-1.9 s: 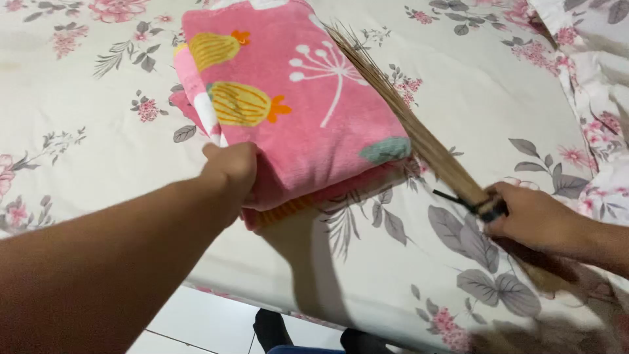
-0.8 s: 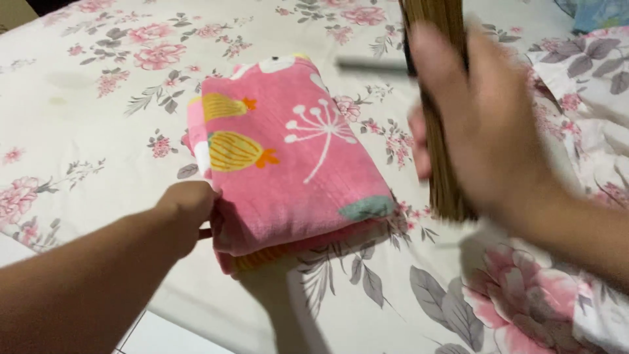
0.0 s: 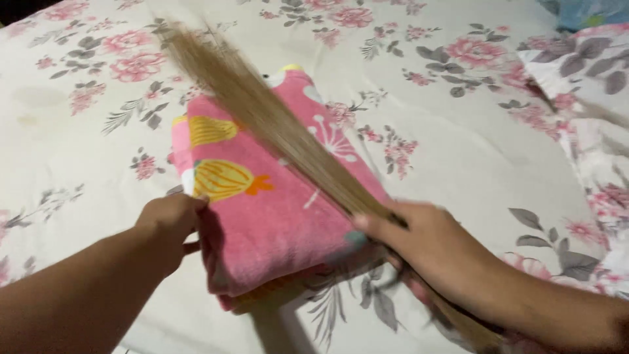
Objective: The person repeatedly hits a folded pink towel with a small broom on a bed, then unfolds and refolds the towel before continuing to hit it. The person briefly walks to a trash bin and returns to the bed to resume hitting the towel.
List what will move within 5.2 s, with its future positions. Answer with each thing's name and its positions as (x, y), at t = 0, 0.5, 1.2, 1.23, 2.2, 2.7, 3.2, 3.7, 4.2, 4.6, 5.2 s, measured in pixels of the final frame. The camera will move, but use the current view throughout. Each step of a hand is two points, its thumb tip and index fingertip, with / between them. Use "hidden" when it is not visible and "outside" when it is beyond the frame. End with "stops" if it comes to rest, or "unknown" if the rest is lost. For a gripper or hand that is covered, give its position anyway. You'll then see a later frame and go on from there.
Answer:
pink patterned towel: (277, 187) (292, 172) stops
small stick broom: (319, 172) (288, 215) (405, 78) (413, 91) (440, 59) (415, 138) (347, 166) (353, 162) (365, 167) (335, 176) (315, 219)
left hand: (207, 202)/(205, 202) (191, 211)/(220, 230) (171, 211)/(172, 205) (186, 205)/(184, 195) (259, 203)/(222, 175) (247, 214)/(216, 190) (245, 211)/(212, 187) (248, 209)/(219, 187) (280, 210)/(249, 182) (250, 210)/(219, 184) (233, 183)/(232, 178)
right hand: (358, 218)/(380, 247) (372, 288)/(368, 276) (401, 145)/(421, 166) (402, 164)/(410, 171) (426, 88)/(436, 113) (431, 170)/(444, 194) (393, 216)/(402, 231) (387, 203)/(402, 234) (388, 209)/(402, 244) (365, 236)/(363, 233) (378, 233)/(366, 233)

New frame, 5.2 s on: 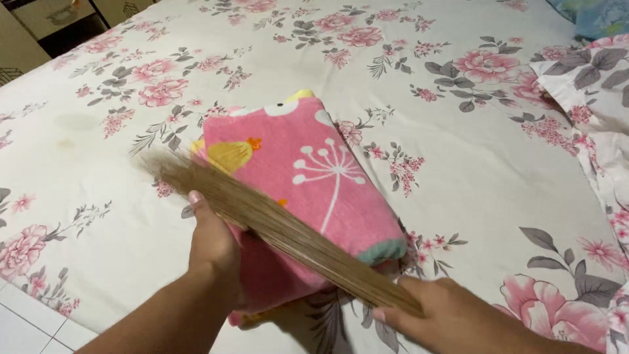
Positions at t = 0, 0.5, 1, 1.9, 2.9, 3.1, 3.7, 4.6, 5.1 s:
small stick broom: (314, 251) (318, 271) (319, 244) (365, 176) (317, 195) (305, 260) (295, 225) (369, 231) (355, 213)
left hand: (233, 214)/(236, 206) (219, 193)/(222, 203) (250, 196)/(214, 192) (263, 283)/(279, 246) (241, 223)/(196, 227) (234, 222)/(191, 226) (222, 206)/(180, 205) (256, 252)/(213, 244) (258, 254)/(217, 250)
right hand: (378, 269)/(368, 267) (375, 292)/(373, 294) (361, 306)/(377, 316) (395, 244)/(402, 257) (350, 268)/(350, 258) (356, 264)/(354, 252) (348, 228)/(342, 206) (410, 290)/(413, 289) (389, 269)/(408, 290)

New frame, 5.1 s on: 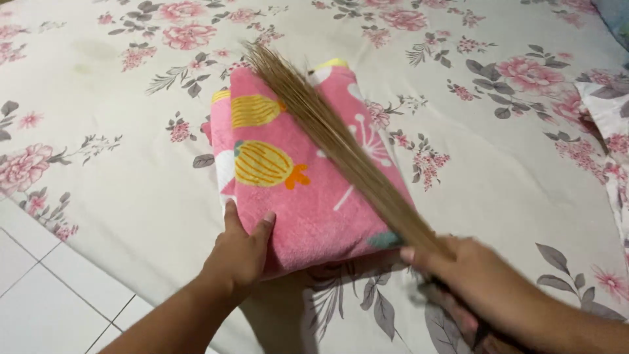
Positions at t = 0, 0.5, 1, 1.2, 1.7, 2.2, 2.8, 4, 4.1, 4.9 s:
small stick broom: (378, 192) (342, 220) (336, 256) (357, 171) (338, 166) (352, 156) (446, 103) (446, 107) (374, 165) (318, 166)
left hand: (270, 214)/(227, 202) (276, 218)/(233, 201) (242, 206)/(215, 197) (226, 188)/(196, 183) (220, 169)/(181, 171) (297, 216)/(264, 161) (312, 197)/(278, 154) (282, 193)/(239, 167) (278, 193)/(240, 181) (191, 180)/(219, 191)
right hand: (403, 252)/(416, 276) (373, 279)/(381, 290) (402, 260)/(401, 257) (407, 242)/(405, 241) (389, 206)/(390, 213) (365, 193)/(369, 210) (434, 150)/(433, 163) (417, 170)/(414, 190) (390, 254)/(396, 245) (364, 229)/(379, 232)

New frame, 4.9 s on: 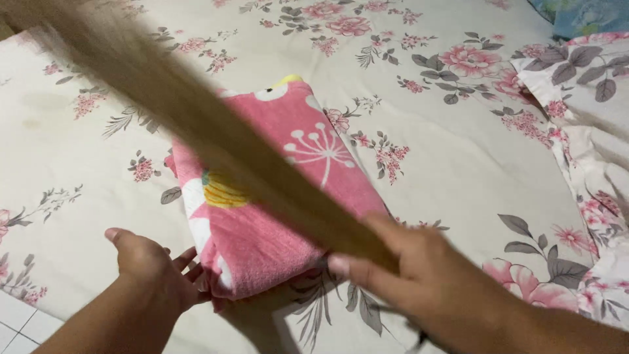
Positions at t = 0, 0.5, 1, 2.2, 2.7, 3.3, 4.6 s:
pink patterned towel: (277, 187) (277, 187) (277, 187) (277, 187) (277, 187) (294, 186) (303, 191)
small stick broom: (285, 192) (305, 180) (364, 157) (461, 59) (364, 124) (371, 121) (297, 222)
left hand: (168, 222)/(200, 227) (172, 206)/(189, 218) (230, 207)/(205, 206) (256, 266)/(270, 236) (258, 234)/(205, 212) (257, 256)/(241, 260) (169, 212)/(252, 260)
right hand: (338, 245)/(355, 244) (366, 212)/(384, 223) (405, 163)/(417, 188) (436, 89)/(438, 122) (367, 191)/(346, 158) (358, 237)/(363, 244) (344, 279)/(375, 298)

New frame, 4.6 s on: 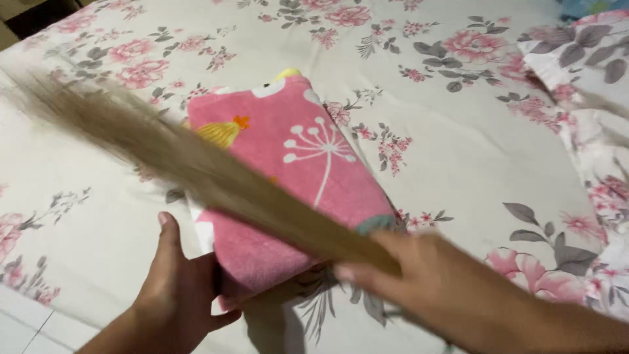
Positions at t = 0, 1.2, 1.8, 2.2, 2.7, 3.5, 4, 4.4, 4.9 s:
pink patterned towel: (288, 187) (281, 189) (281, 194) (275, 186) (274, 189) (280, 187) stops
small stick broom: (290, 218) (403, 97) (430, 82) (373, 121) (331, 177) (289, 201) (297, 215) (295, 223) (299, 221)
left hand: (162, 215)/(249, 257) (241, 246)/(236, 273) (238, 246)/(237, 273) (230, 233)/(229, 252) (225, 216)/(200, 253) (221, 243)/(234, 272) (226, 238)/(226, 252) (193, 219)/(227, 246) (244, 229)/(234, 241)
right hand: (339, 273)/(371, 290) (400, 157)/(423, 191) (404, 129)/(423, 163) (374, 156)/(393, 198) (359, 225)/(389, 249) (341, 268)/(370, 286) (358, 283)/(370, 300) (353, 289)/(362, 301) (357, 284)/(376, 298)

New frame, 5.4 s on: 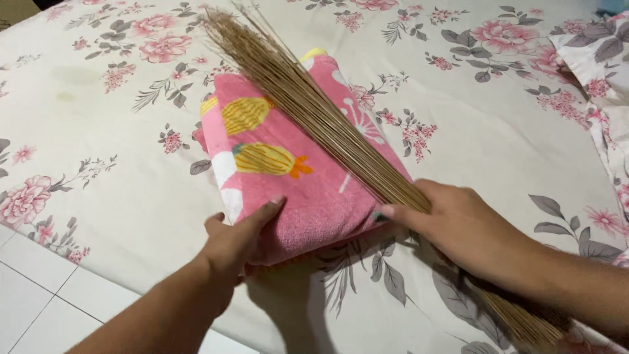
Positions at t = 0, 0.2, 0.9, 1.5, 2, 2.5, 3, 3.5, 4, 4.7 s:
pink patterned towel: (303, 162) (303, 160) (304, 169) (312, 158) (313, 127) (243, 75) (231, 178) (259, 170) (270, 150) (275, 161)
small stick broom: (374, 167) (355, 142) (350, 133) (421, 105) stops
left hand: (284, 202)/(247, 210) (297, 196)/(239, 217) (305, 183)/(229, 189) (300, 177)/(269, 207) (346, 140)/(305, 129) (282, 85)/(263, 37) (228, 208)/(244, 207) (311, 296)/(322, 293) (247, 121)/(254, 128) (296, 101)/(284, 105)
right hand: (378, 211)/(395, 218) (357, 192)/(383, 185) (352, 168)/(331, 145) (296, 174)/(304, 153) (263, 102)/(311, 72) (407, 127)/(388, 110) (360, 151)/(364, 164) (295, 158)/(278, 138) (326, 114)/(338, 122) (301, 151)/(324, 167)

